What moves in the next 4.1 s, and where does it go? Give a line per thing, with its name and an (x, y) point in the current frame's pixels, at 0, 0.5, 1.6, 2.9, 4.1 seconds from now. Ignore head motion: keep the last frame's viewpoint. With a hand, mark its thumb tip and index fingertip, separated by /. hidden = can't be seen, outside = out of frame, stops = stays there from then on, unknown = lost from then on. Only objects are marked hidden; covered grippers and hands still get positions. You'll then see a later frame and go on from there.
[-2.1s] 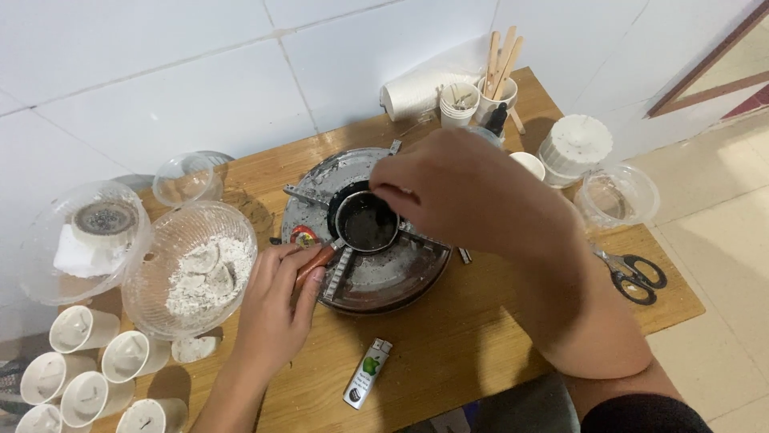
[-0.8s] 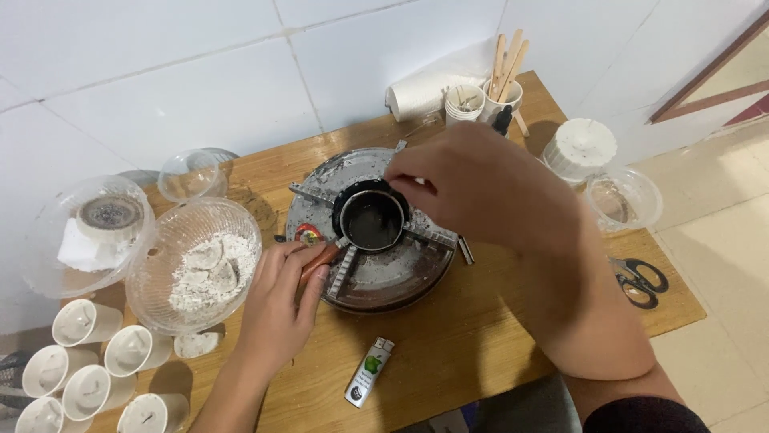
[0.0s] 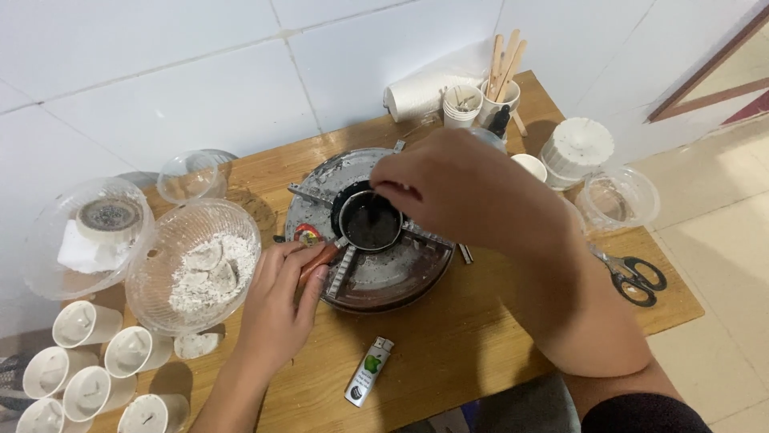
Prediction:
thin metal stirring spoon: (371, 204) (389, 203) (384, 198) (394, 200) (397, 199)
right hand: (380, 186)/(405, 205) (391, 183)/(402, 202) (386, 175)/(404, 190) (407, 174)/(405, 191) (419, 180)/(417, 189)

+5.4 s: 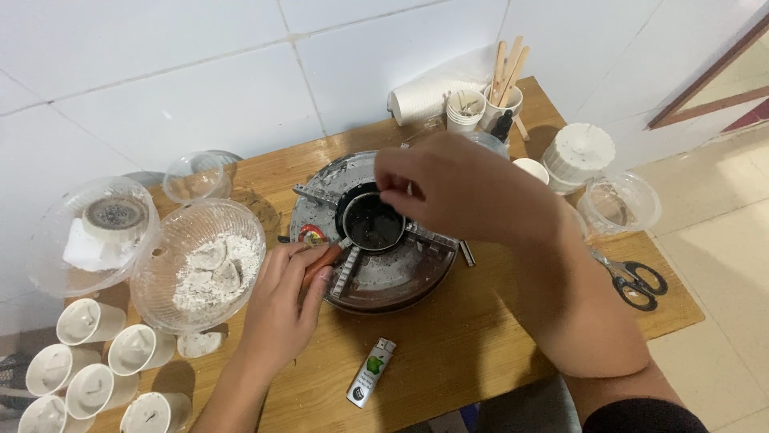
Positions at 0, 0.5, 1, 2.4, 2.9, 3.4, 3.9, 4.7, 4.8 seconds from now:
thin metal stirring spoon: (376, 210) (371, 212) (365, 213) (395, 208) (386, 204) (371, 216) (375, 235) (389, 228) (390, 228)
right hand: (391, 194)/(400, 205) (368, 236)/(385, 246) (377, 203)/(393, 213) (410, 185)/(417, 203) (389, 181)/(405, 192) (376, 194)/(388, 208) (388, 222)/(388, 231) (401, 218)/(399, 226) (402, 217)/(399, 224)

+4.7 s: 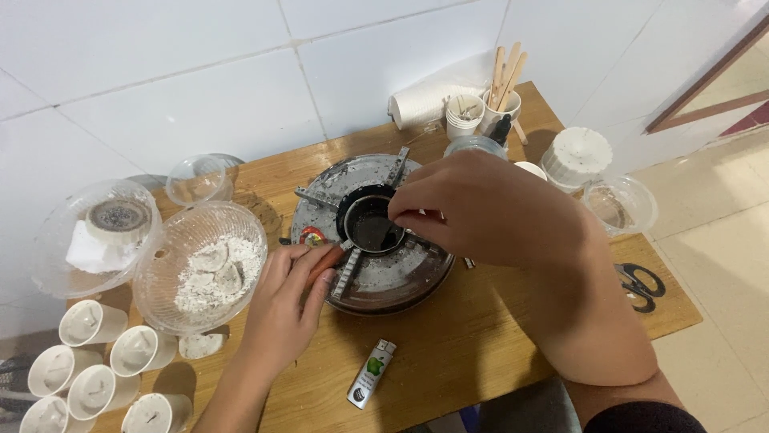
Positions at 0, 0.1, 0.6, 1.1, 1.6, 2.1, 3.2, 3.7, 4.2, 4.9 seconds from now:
thin metal stirring spoon: (389, 230) (391, 230) (390, 227) (403, 201) (380, 211) (387, 200) (368, 232) (373, 208) (399, 213) (370, 236)
right hand: (401, 219)/(400, 228) (402, 218)/(400, 226) (402, 214)/(404, 224) (419, 173)/(426, 194) (396, 194)/(402, 207) (396, 177)/(405, 192) (378, 218)/(392, 234) (392, 188)/(406, 208) (410, 201)/(427, 219) (384, 223)/(400, 239)

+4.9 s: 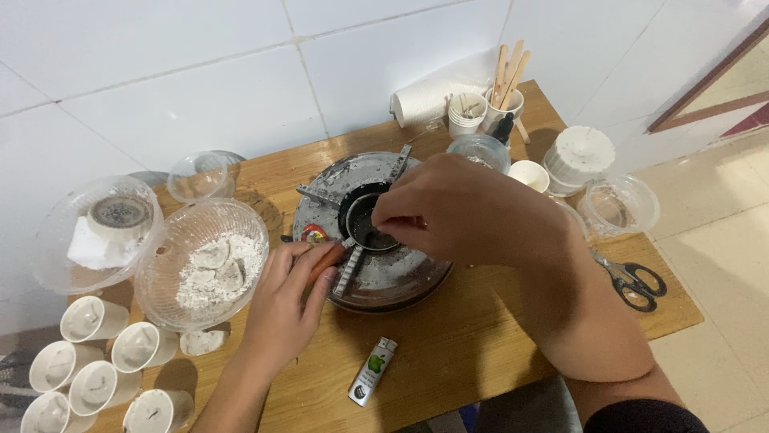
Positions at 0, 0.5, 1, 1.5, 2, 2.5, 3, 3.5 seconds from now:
thin metal stirring spoon: (373, 233) (376, 205) (400, 214) (368, 225) (374, 206) (397, 209) (377, 235) (372, 215)
right hand: (386, 220)/(402, 236) (399, 194)/(398, 205) (413, 205)/(425, 222) (391, 212)/(405, 229) (401, 192)/(412, 208) (420, 204)/(433, 210) (397, 228)/(410, 237) (397, 205)/(407, 217)

